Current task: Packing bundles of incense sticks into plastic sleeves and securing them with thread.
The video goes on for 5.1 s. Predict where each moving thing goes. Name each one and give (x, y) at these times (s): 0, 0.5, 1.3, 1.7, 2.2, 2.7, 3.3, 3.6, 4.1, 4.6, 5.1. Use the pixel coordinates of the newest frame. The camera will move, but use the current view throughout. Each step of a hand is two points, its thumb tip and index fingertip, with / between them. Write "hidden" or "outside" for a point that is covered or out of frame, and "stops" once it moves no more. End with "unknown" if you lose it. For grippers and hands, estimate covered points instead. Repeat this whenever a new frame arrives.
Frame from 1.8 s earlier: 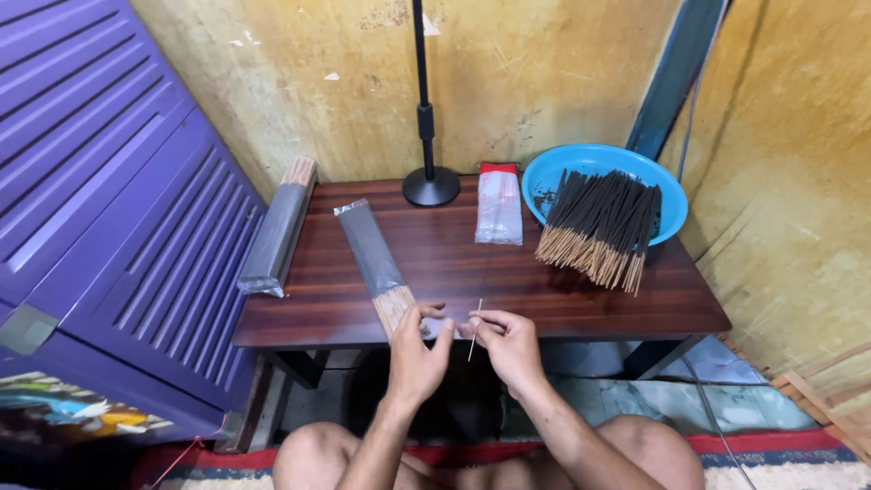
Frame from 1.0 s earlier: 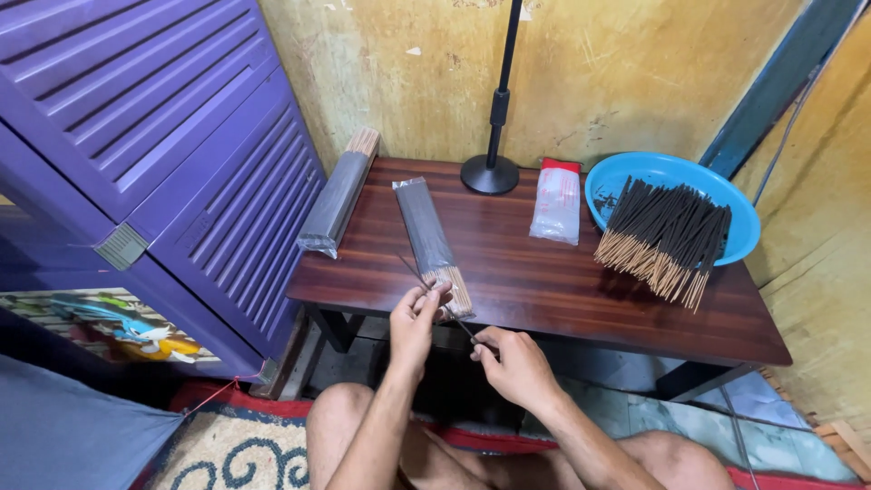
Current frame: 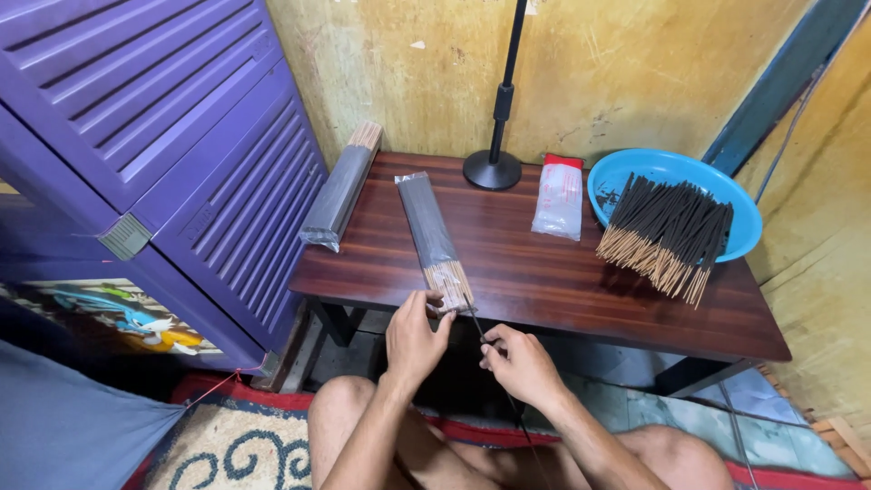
black incense stick: (493, 358) (497, 372) (485, 390) (483, 387) (478, 373) (474, 357) (470, 358) (468, 360) (462, 380) (472, 372) (477, 356)
left hand: (450, 318)/(440, 300) (444, 314)/(445, 303) (456, 324)/(461, 333) (457, 331)/(467, 343) (460, 331)/(471, 340) (468, 341)/(469, 349) (472, 364)/(469, 369) (471, 367)/(466, 373) (454, 345)/(461, 358) (458, 337)/(467, 347) (439, 294)/(435, 302)
right hand: (490, 350)/(485, 345) (496, 368)/(491, 365) (469, 363)/(466, 357) (469, 358)/(465, 353) (471, 353)/(459, 358) (478, 364)/(464, 367) (480, 386)/(465, 394) (477, 387)/(464, 399) (468, 358)/(448, 373) (473, 356)/(461, 362) (474, 353)/(470, 352)

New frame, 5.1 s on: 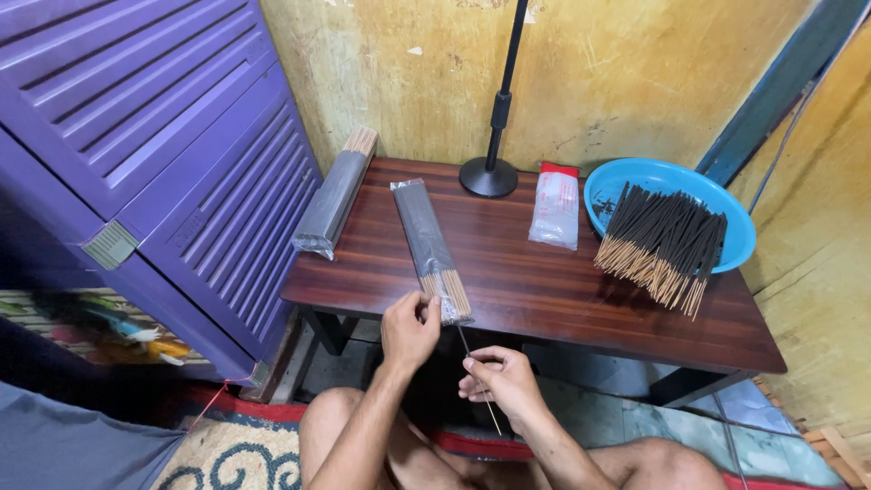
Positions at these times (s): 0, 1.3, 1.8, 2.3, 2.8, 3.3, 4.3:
black incense stick: (474, 365) (464, 350) (454, 328) (453, 325) (452, 323) hidden hidden
left hand: (435, 302)/(431, 309) (438, 274)/(433, 248) stops
right hand: (470, 362)/(466, 360) (470, 364)/(463, 375) (458, 339)/(453, 352) (453, 339)/(449, 343) (457, 336)/(468, 317) (454, 328)/(476, 273) (453, 322)/(477, 278)

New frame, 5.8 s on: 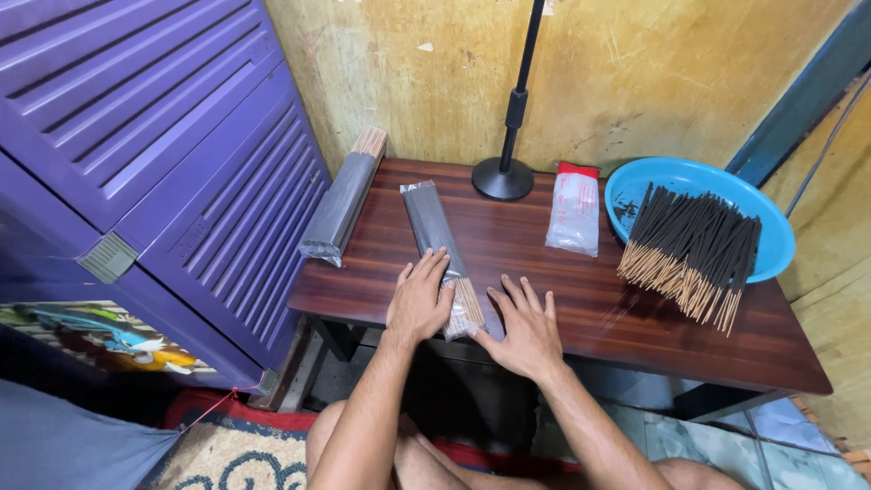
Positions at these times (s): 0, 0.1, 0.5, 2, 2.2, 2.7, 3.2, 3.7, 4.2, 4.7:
left hand: (449, 286)/(446, 259) (450, 286)/(446, 260) (450, 286)/(446, 259) (452, 287)/(446, 259) (452, 287)/(446, 259) (452, 287)/(446, 259) (467, 282)/(457, 255) (662, 297)/(648, 288) (666, 290)/(654, 288) (581, 328)/(576, 332)
right hand: (478, 334)/(491, 294) (479, 333)/(492, 294) (480, 330)/(492, 295) (466, 337)/(491, 293) (461, 335)/(490, 293) (455, 337)/(490, 295) (568, 336)/(583, 317) (651, 353)/(664, 339) (651, 351)/(664, 342) (610, 318)/(593, 318)

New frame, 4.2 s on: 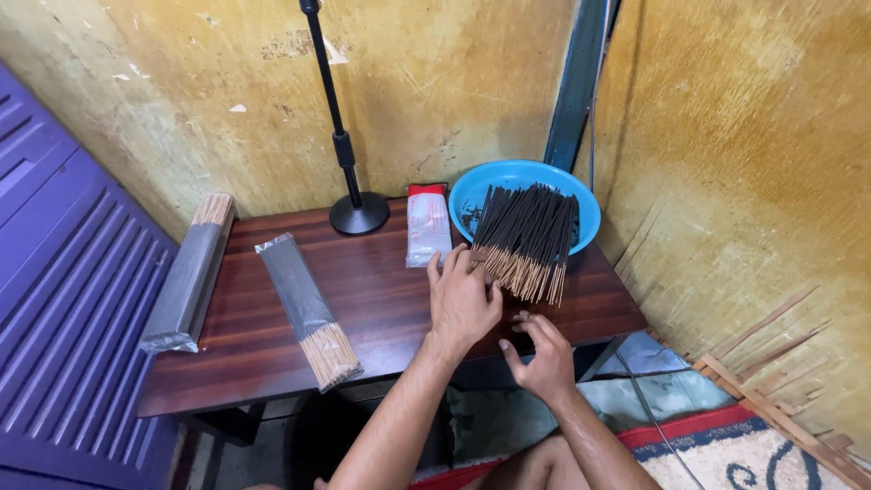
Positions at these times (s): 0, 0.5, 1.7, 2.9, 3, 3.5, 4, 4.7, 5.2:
black incense stick: hidden (468, 305) (316, 392) (373, 439) (383, 444) (397, 445) (393, 455) (386, 461) (382, 440)
left hand: (496, 286)/(487, 286) (428, 347)/(425, 352) (327, 387)/(323, 381) (316, 402)/(308, 391) (319, 403)/(306, 387) (328, 381)/(329, 372) (336, 388)/(327, 384) (352, 389)/(365, 396) (348, 393)/(353, 414)
right hand: (504, 342)/(513, 330) (459, 325)/(451, 328) (347, 430)/(344, 417) (363, 431)/(360, 428) (370, 432)/(368, 431) (388, 440)/(387, 445) (373, 423)/(371, 422) (374, 440)/(367, 440) (371, 427)/(367, 427)

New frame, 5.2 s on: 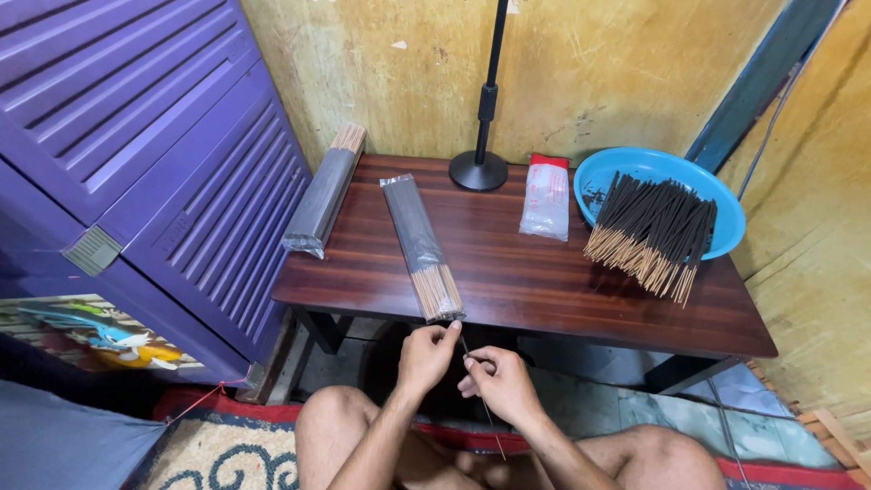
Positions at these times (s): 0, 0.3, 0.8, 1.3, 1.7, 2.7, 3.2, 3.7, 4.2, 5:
black incense stick: (476, 377) (476, 358) (468, 362) (465, 337) (461, 323) hidden hidden hidden hidden hidden
left hand: (455, 327)/(453, 347) (445, 295)/(442, 304) (447, 279)/(439, 252) stops
right hand: (470, 363)/(464, 363) (470, 336)/(463, 336) (463, 330)/(457, 331) (464, 334)/(459, 345) (461, 335)/(462, 339) (465, 320)/(474, 277) (465, 315)/(474, 283) stops

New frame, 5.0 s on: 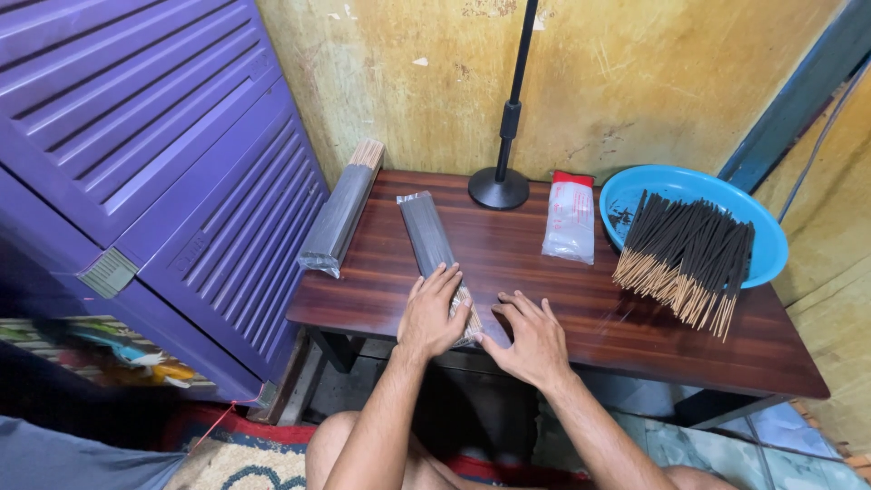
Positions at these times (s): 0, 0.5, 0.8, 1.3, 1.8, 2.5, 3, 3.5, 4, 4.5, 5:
black incense stick: hidden hidden hidden hidden hidden hidden hidden (633, 269) (539, 340) (440, 333) (461, 354)
left hand: (467, 304)/(459, 275) (468, 303)/(460, 275) (468, 303)/(460, 275) (468, 303)/(460, 274) (467, 303)/(459, 275) (563, 293)/(557, 283) (631, 282)/(621, 277) (600, 297)/(591, 296) (528, 360)/(521, 353) (431, 325)/(440, 310) (445, 330)/(447, 321)
right hand: (482, 338)/(494, 310) (480, 339)/(495, 309) (478, 338)/(495, 309) (477, 337)/(495, 308) (476, 340)/(494, 308) (615, 356)/(630, 346) (616, 358)/(635, 348) (623, 345)/(633, 343) (541, 330)/(532, 328) (481, 397)/(465, 403) (485, 387)/(475, 382)

